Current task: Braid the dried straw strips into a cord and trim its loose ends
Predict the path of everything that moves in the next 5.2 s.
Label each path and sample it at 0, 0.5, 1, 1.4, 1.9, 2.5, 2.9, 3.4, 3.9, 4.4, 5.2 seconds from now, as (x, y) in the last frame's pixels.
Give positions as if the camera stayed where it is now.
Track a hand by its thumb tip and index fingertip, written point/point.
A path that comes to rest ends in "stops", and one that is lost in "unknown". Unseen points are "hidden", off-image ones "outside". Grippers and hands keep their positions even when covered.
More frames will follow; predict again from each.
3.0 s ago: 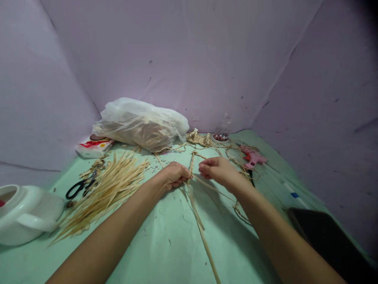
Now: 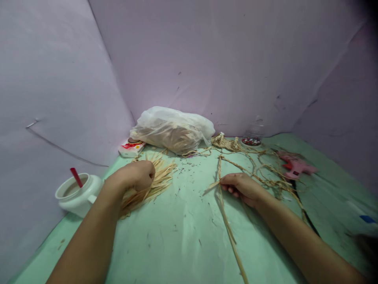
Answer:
braided straw cord: (219, 180) (219, 181) (219, 179) (219, 179) (218, 179) (219, 178) (219, 178) (221, 175) (220, 175) (219, 175) (219, 172)
long dried straw strip: hidden (147, 192) (148, 192) (170, 213) (171, 208) (171, 201) (172, 200) (234, 223) (241, 225) (247, 213) (249, 218)
left hand: (142, 184)/(147, 185) (146, 178)/(149, 180) (155, 177)/(158, 178) (180, 191)/(180, 195) (192, 181)/(188, 183) (194, 180)/(200, 177) (194, 180)/(198, 180) (222, 180)/(218, 176) (221, 182)/(219, 179) (219, 181)/(216, 182) (222, 190)/(222, 187)

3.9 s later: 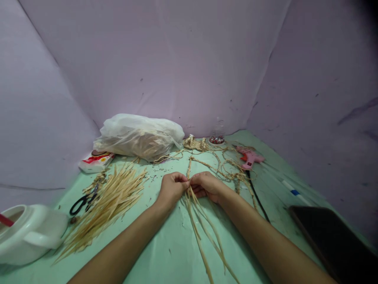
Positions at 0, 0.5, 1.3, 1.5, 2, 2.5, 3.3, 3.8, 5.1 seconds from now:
long dried straw strip: (208, 223) (213, 210) (215, 215) (215, 212) (210, 204) (212, 206) (212, 206) (211, 205) hidden
left hand: (190, 184)/(188, 182) (189, 184)/(186, 185) (190, 192)/(192, 189) (189, 188)/(190, 192) (187, 181)/(188, 186) (199, 203)/(188, 212) (163, 208)/(162, 211) (183, 185)/(182, 189) (185, 184)/(186, 184)

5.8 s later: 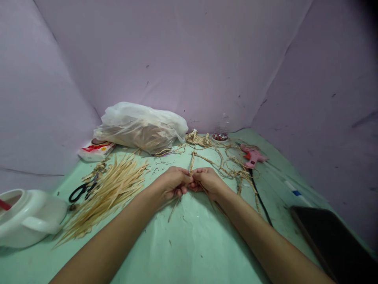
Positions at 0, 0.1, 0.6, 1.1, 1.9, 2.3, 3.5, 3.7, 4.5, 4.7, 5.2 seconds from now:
right hand: (190, 178)/(190, 176) (190, 179)/(190, 177) (190, 180)/(190, 180) (196, 178)/(195, 182) (190, 204)/(186, 200) unknown

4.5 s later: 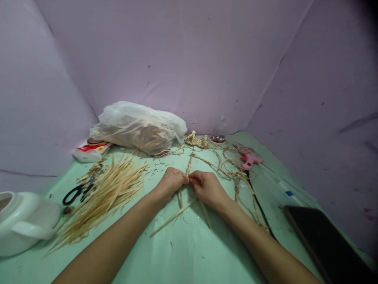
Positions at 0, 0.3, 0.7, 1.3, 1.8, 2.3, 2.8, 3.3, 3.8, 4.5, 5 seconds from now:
left hand: (188, 182)/(189, 182) (188, 183)/(187, 184) (189, 183)/(185, 182) (188, 180)/(185, 181) (188, 184)/(188, 188) (194, 197)/(196, 194) (191, 181)/(192, 187) (188, 184)/(187, 187) (188, 188)/(188, 186) (189, 184)/(186, 184) (184, 188)/(183, 192)
right hand: (193, 182)/(188, 184) (194, 181)/(193, 184) (192, 191)/(188, 192) (195, 173)/(195, 176) (188, 181)/(190, 185) (190, 182)/(191, 182) (191, 184)/(191, 183) (195, 184)/(191, 185) (190, 193)/(186, 195) (194, 178)/(193, 179) (189, 185)/(190, 185)

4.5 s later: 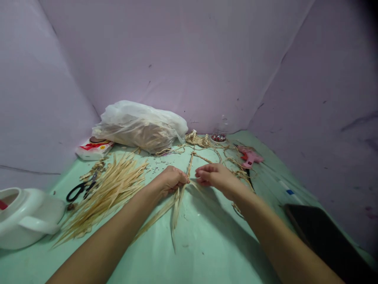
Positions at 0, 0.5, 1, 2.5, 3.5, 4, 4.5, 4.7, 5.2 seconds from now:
left hand: (189, 182)/(187, 182) (184, 186)/(184, 189) (196, 202)/(197, 203) (189, 187)/(187, 185) (183, 188)/(185, 189) (191, 196)/(190, 198) (191, 185)/(191, 190) (187, 189)/(184, 188) (188, 187)/(182, 183)
right hand: (195, 177)/(194, 177) (190, 183)/(191, 183) (192, 185)/(192, 184) (191, 191)/(188, 194) (189, 185)/(190, 186) (191, 187)/(190, 186) (188, 187)/(189, 185) (191, 188)/(190, 187) (191, 193)/(189, 196)

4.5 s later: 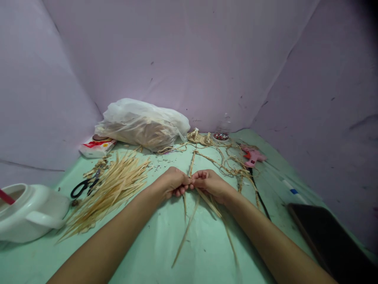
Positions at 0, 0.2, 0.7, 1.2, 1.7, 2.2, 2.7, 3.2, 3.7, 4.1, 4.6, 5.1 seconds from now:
braided straw cord: (191, 172) (191, 172) (192, 174) (191, 175) (191, 177) (190, 181) stops
folded dried straw strip: hidden hidden hidden hidden hidden hidden hidden (129, 179) (107, 152) (119, 162) (160, 190) (163, 197)
left hand: (193, 184)/(193, 188) (189, 187)/(186, 186) (190, 185)/(184, 181) (191, 184)/(189, 183) (186, 187)/(187, 187) (171, 175)/(173, 175) (120, 169)/(124, 171) (140, 168)/(142, 169) (111, 135)/(111, 132) (129, 144)/(125, 143) (166, 166)/(165, 166) (170, 171)/(166, 172)
right hand: (191, 185)/(191, 183) (193, 186)/(192, 185) (194, 191)/(191, 194) (200, 171)/(198, 173) (191, 182)/(193, 185) (191, 184)/(193, 187) (189, 184)/(193, 189) (189, 183)/(193, 189) (189, 183)/(193, 189) (189, 184)/(193, 188) stops

